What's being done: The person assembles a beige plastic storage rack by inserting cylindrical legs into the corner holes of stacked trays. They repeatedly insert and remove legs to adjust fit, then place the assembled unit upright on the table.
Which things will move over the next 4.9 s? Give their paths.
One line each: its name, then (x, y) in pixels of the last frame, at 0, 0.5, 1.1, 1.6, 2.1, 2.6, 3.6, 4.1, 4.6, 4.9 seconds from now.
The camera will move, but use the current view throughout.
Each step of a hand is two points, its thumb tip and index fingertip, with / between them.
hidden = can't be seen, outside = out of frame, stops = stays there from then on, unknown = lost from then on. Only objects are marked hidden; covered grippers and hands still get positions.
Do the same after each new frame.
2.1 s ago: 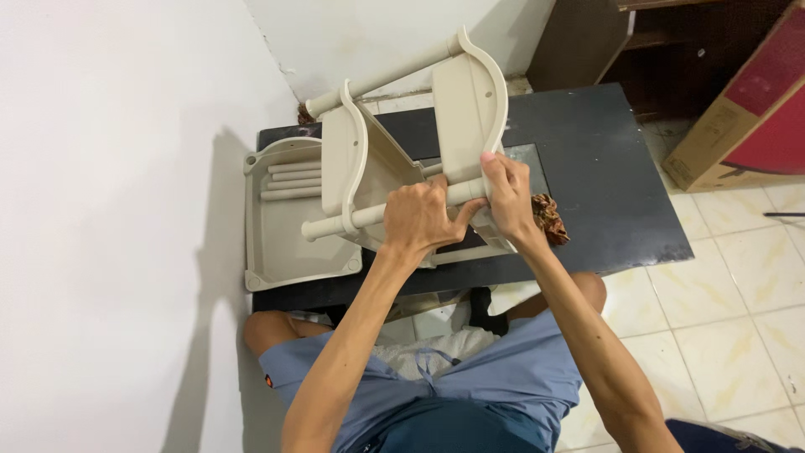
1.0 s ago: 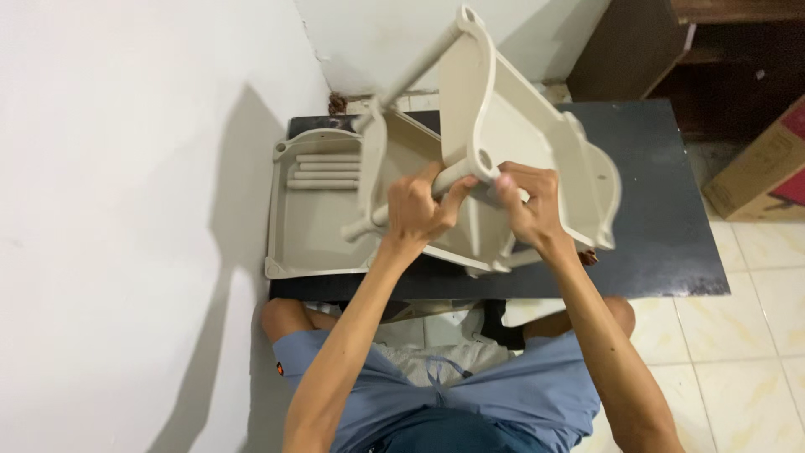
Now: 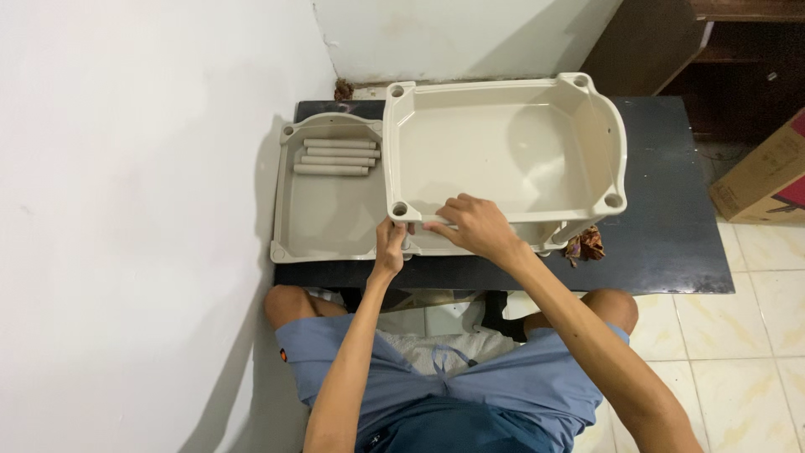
beige two-tier plastic rack: (498, 166) (496, 168) (494, 168) (491, 166) (499, 165) (496, 167) (499, 169) (497, 170) (504, 182) (506, 181)
left hand: (398, 220)/(411, 225) (394, 217)/(403, 232) (385, 204)/(394, 225) (379, 199)/(381, 195) (386, 195)/(403, 212) (385, 198)/(396, 221) (386, 187)/(391, 212) (383, 180)/(395, 214) stops
right hand: (426, 231)/(444, 221) (420, 227)/(442, 221) (412, 212)/(436, 208) (409, 207)/(431, 204) (415, 205)/(436, 202) (412, 206)/(436, 201) (412, 198)/(436, 193) (415, 190)/(437, 188) stops

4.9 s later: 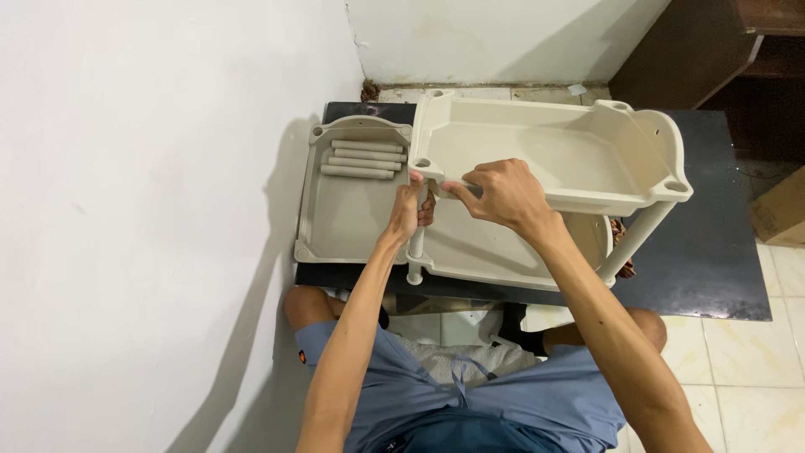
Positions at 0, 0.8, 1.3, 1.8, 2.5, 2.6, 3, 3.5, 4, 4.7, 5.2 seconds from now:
beige two-tier plastic rack: (537, 184) (539, 182) (535, 183) (533, 177) (538, 182) (538, 182) (533, 181) (547, 166) (537, 162) (534, 158) (535, 172)
left hand: (413, 175)/(419, 209) (408, 173)/(433, 202) (406, 176)/(424, 209) (408, 175)/(428, 214) (402, 180)/(420, 214) (402, 180)/(420, 214) (409, 185)/(431, 212) (454, 212)/(453, 216) (443, 213)/(442, 220) (437, 212)/(436, 218) (423, 210)/(406, 197)
right hand: (447, 187)/(470, 192) (448, 186)/(467, 186) (451, 189)/(472, 186) (454, 184)/(474, 179) (449, 188)/(469, 189) (449, 188)/(471, 190) (452, 185)/(470, 181) (460, 209)/(476, 202) (461, 218)/(472, 210) (457, 217)/(472, 208) (627, 226)/(628, 222)

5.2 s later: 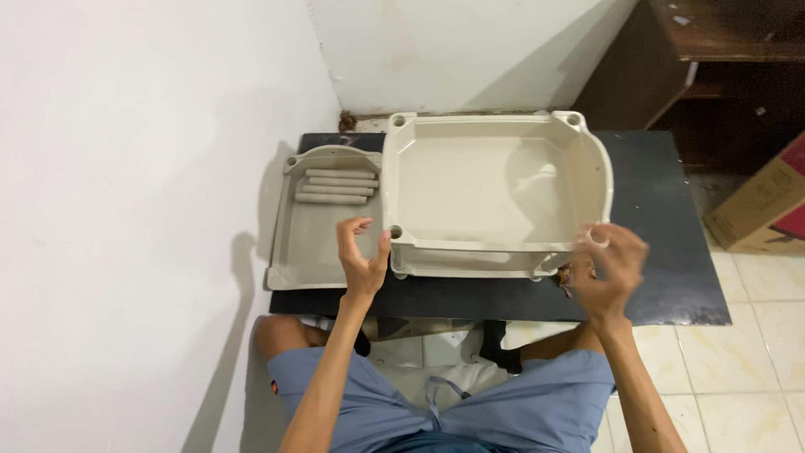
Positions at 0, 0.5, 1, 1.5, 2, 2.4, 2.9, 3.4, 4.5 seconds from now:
beige two-tier plastic rack: (493, 195) (481, 195) (489, 217) (488, 209) (489, 208) (491, 210) (491, 214) (487, 215) (481, 212)
left hand: (389, 234)/(373, 223) (503, 254)/(492, 242) (515, 198)/(510, 195) (519, 187)/(512, 184) (520, 186)/(512, 183) (521, 190)/(511, 187) (517, 194)/(507, 192) (516, 192)/(505, 188) (516, 190)/(499, 187)
right hand: (579, 244)/(579, 241) (580, 244)/(582, 229) (616, 205)/(603, 204) (636, 194)/(585, 206) (630, 183)/(595, 223) (638, 190)/(606, 228) (643, 193)/(608, 230) (635, 186)/(584, 218) (637, 182)/(602, 222)

